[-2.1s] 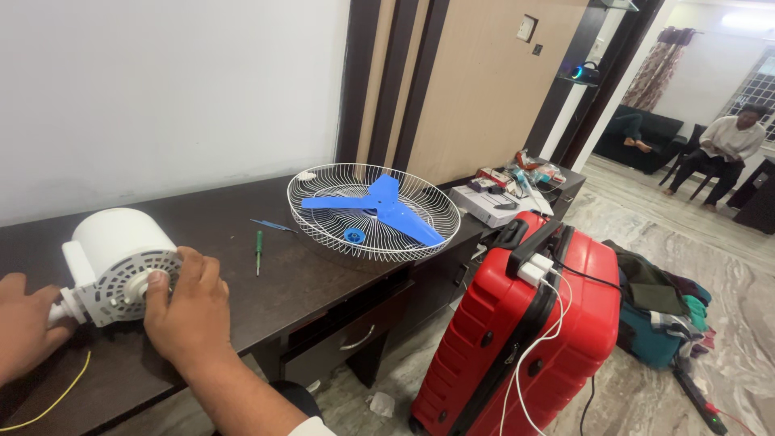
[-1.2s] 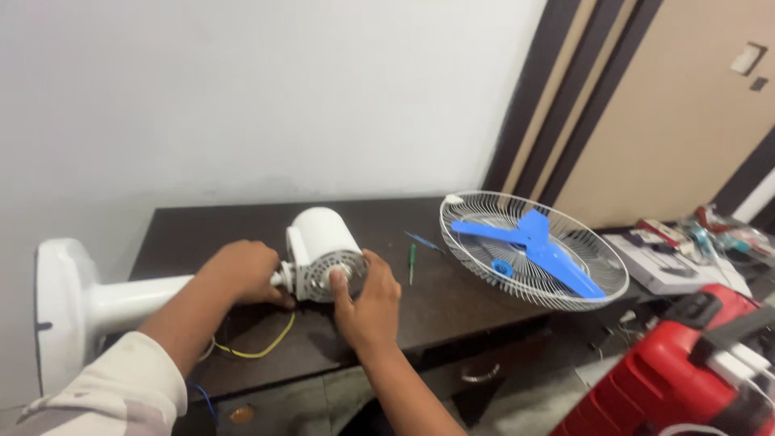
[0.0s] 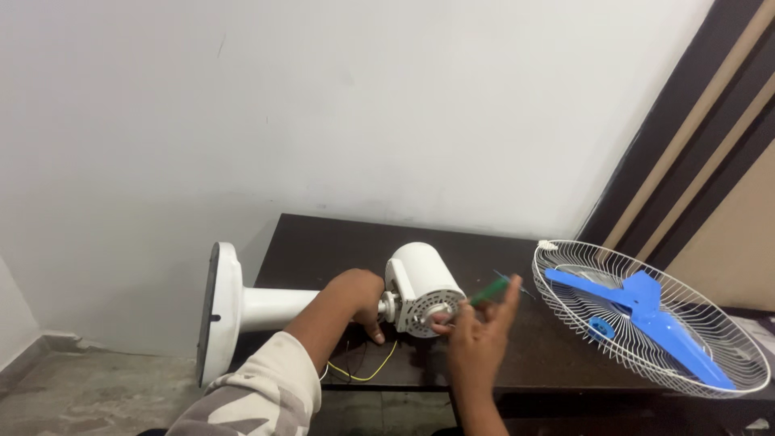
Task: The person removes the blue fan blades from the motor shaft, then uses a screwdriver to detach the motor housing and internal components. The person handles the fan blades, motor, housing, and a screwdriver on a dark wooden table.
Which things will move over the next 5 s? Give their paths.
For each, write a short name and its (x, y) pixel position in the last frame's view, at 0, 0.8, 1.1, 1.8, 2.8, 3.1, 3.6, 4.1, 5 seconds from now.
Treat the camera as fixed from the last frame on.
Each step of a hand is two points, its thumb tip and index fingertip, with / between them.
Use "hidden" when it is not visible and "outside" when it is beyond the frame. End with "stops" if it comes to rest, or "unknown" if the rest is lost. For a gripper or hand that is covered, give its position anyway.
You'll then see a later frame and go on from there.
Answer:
white table fan body: (312, 305) (309, 305) (308, 305) (306, 307) (334, 301) (373, 272) (393, 265) (396, 270) (400, 273)
green screwdriver: (483, 294) (446, 310) (443, 311) (435, 325) (462, 321) (489, 329) (488, 324) (510, 319) (496, 351)
round white vented motor cover: (434, 314) (426, 314) (424, 315) (424, 311) (442, 317) (482, 307) (490, 305) (493, 310) (496, 313)
left hand: (376, 349)/(369, 312) (373, 321)/(393, 253) (368, 317)/(390, 255) (363, 316)/(384, 255) (396, 314)/(406, 259) (428, 296)/(447, 250) (451, 308)/(462, 278) (463, 315)/(460, 294) (453, 314)/(467, 302)
right hand: (467, 310)/(509, 284) (431, 313)/(473, 292) (426, 314)/(465, 300) (421, 315)/(442, 320) (445, 315)/(466, 316) (475, 319)/(493, 334) (484, 324)/(496, 326) (503, 320)/(508, 315) (502, 353)/(510, 347)

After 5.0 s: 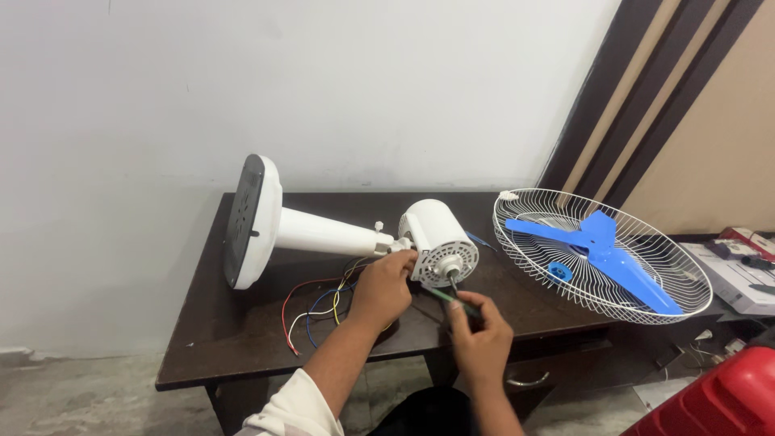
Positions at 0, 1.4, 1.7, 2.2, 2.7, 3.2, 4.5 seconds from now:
green screwdriver: (451, 300) (440, 309) (440, 319) (480, 309) (483, 298) (478, 301) (466, 300)
round white vented motor cover: (447, 264) (439, 271) (443, 268) (435, 276) (435, 279) (444, 278) (443, 277)
left hand: (406, 271)/(418, 258) (402, 297)/(407, 274) (408, 296)/(411, 271) (402, 279)/(400, 277) (431, 284)/(418, 255) (448, 288)/(458, 253) (450, 295)/(454, 253)
right hand: (456, 301)/(464, 294) (441, 313)/(449, 307) (443, 319)/(447, 317) (480, 310)/(478, 304) (485, 303)/(485, 295) (487, 309)/(482, 304) (461, 297)/(467, 304)

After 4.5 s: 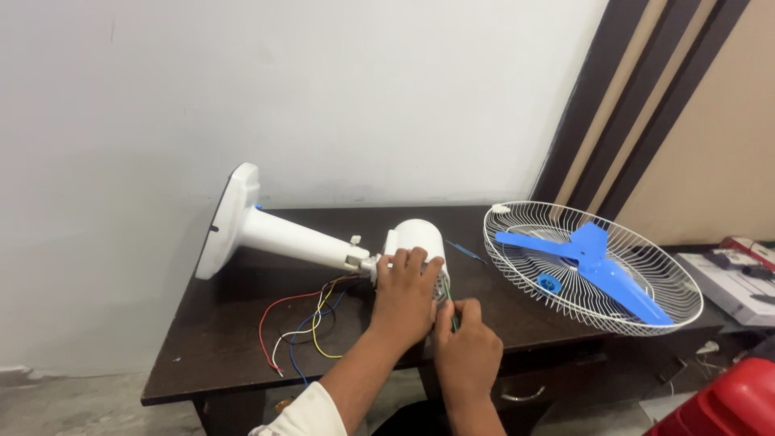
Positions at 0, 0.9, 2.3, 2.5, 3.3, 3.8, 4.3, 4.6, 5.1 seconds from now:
green screwdriver: (452, 308) (462, 296) (475, 329) (474, 327) (468, 331) (458, 337) (463, 333) (467, 334) (461, 332)
left hand: (436, 302)/(439, 260) (431, 293)/(436, 262) (407, 282)/(392, 282) (407, 282)/(395, 284) (395, 288)/(393, 288) (389, 289)/(391, 284) (401, 298)/(400, 283) (400, 296)/(398, 286) (393, 296)/(394, 287)
right hand: (447, 304)/(453, 311) (463, 303)/(463, 297) (464, 321)/(471, 312) (463, 321)/(470, 312) (459, 321)/(467, 314) (451, 330)/(462, 322) (452, 329)/(463, 326) (457, 326)/(466, 322) (451, 323)/(461, 319)

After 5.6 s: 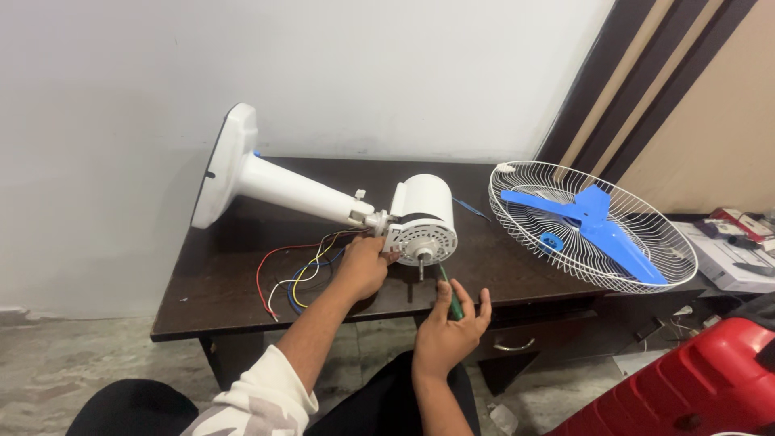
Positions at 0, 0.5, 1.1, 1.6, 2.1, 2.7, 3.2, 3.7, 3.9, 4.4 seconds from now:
green screwdriver: (451, 297) (474, 265) (483, 259) (460, 295) (455, 295) (456, 294) (482, 262) (475, 257) (477, 255) (485, 244)
right hand: (444, 282)/(456, 281) (462, 255)/(462, 270) (473, 248)/(469, 256) (447, 282)/(457, 279) (447, 285)/(454, 282) (446, 281)/(451, 281) (465, 254)/(465, 264) (460, 248)/(460, 259) (460, 245)/(459, 257) (469, 247)/(458, 246)

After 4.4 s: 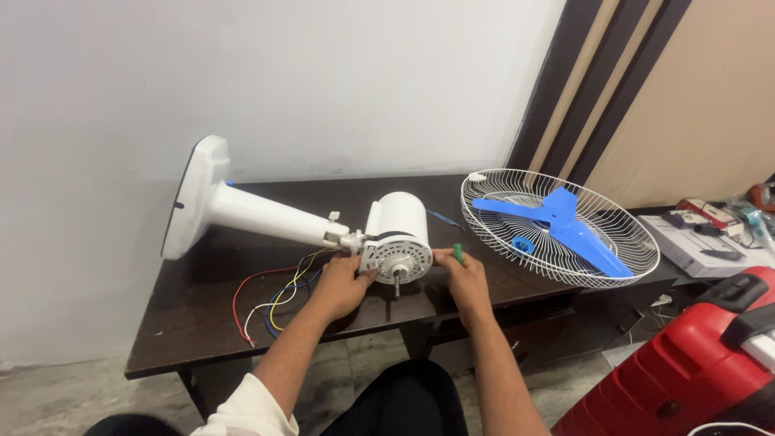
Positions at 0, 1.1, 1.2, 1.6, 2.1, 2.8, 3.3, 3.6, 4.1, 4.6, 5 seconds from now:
green screwdriver: (457, 253) (442, 269) (441, 267) (441, 274) (424, 275) (431, 285) (438, 283) stops
round white vented motor cover: (397, 260) (394, 258) (394, 257) (389, 266) (392, 264) (395, 272) (401, 266) (399, 271) (398, 273) (400, 276) (399, 288)
right hand: (441, 257)/(431, 257) (420, 271)/(427, 268) (419, 272)/(427, 269) (410, 285)/(428, 257) (376, 304)/(432, 246) (390, 292)/(417, 279) (400, 292)/(413, 278) (403, 290)/(413, 279) (406, 291)/(413, 283) (408, 293)/(413, 287) (411, 290)/(417, 279)

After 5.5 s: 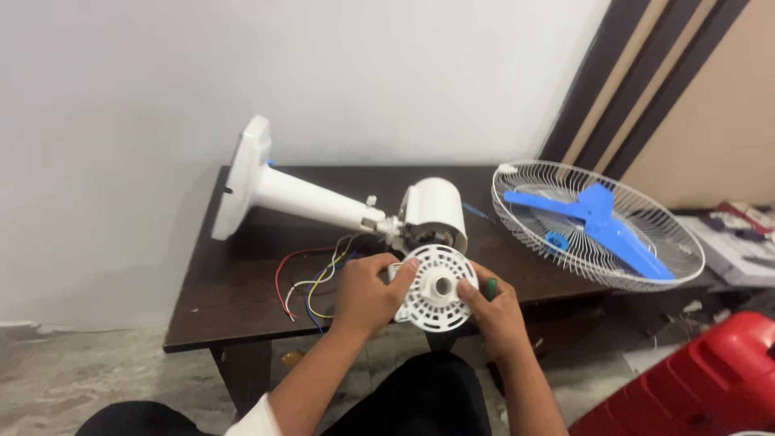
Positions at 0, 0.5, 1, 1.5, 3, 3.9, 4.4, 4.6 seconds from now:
green screwdriver: (489, 288) (479, 270) (472, 256) (467, 245) (461, 277) stops
round white vented motor cover: (437, 287) (417, 335) (351, 376) (351, 376) (331, 379) (335, 377) (331, 391) (318, 397)
left hand: (409, 263)/(403, 274) (309, 376)/(331, 325) (325, 375)/(355, 359) (316, 367)/(342, 350) (325, 397)/(330, 353) (321, 389)/(335, 354) (318, 379)/(337, 356) (308, 371)/(338, 372)
right hand: (454, 280)/(452, 259) (442, 276)/(428, 280) (441, 280)/(446, 283) (470, 249)/(478, 241) (344, 384)/(319, 398) (335, 390)/(331, 389) (329, 399)/(338, 388) (316, 413)/(331, 389)

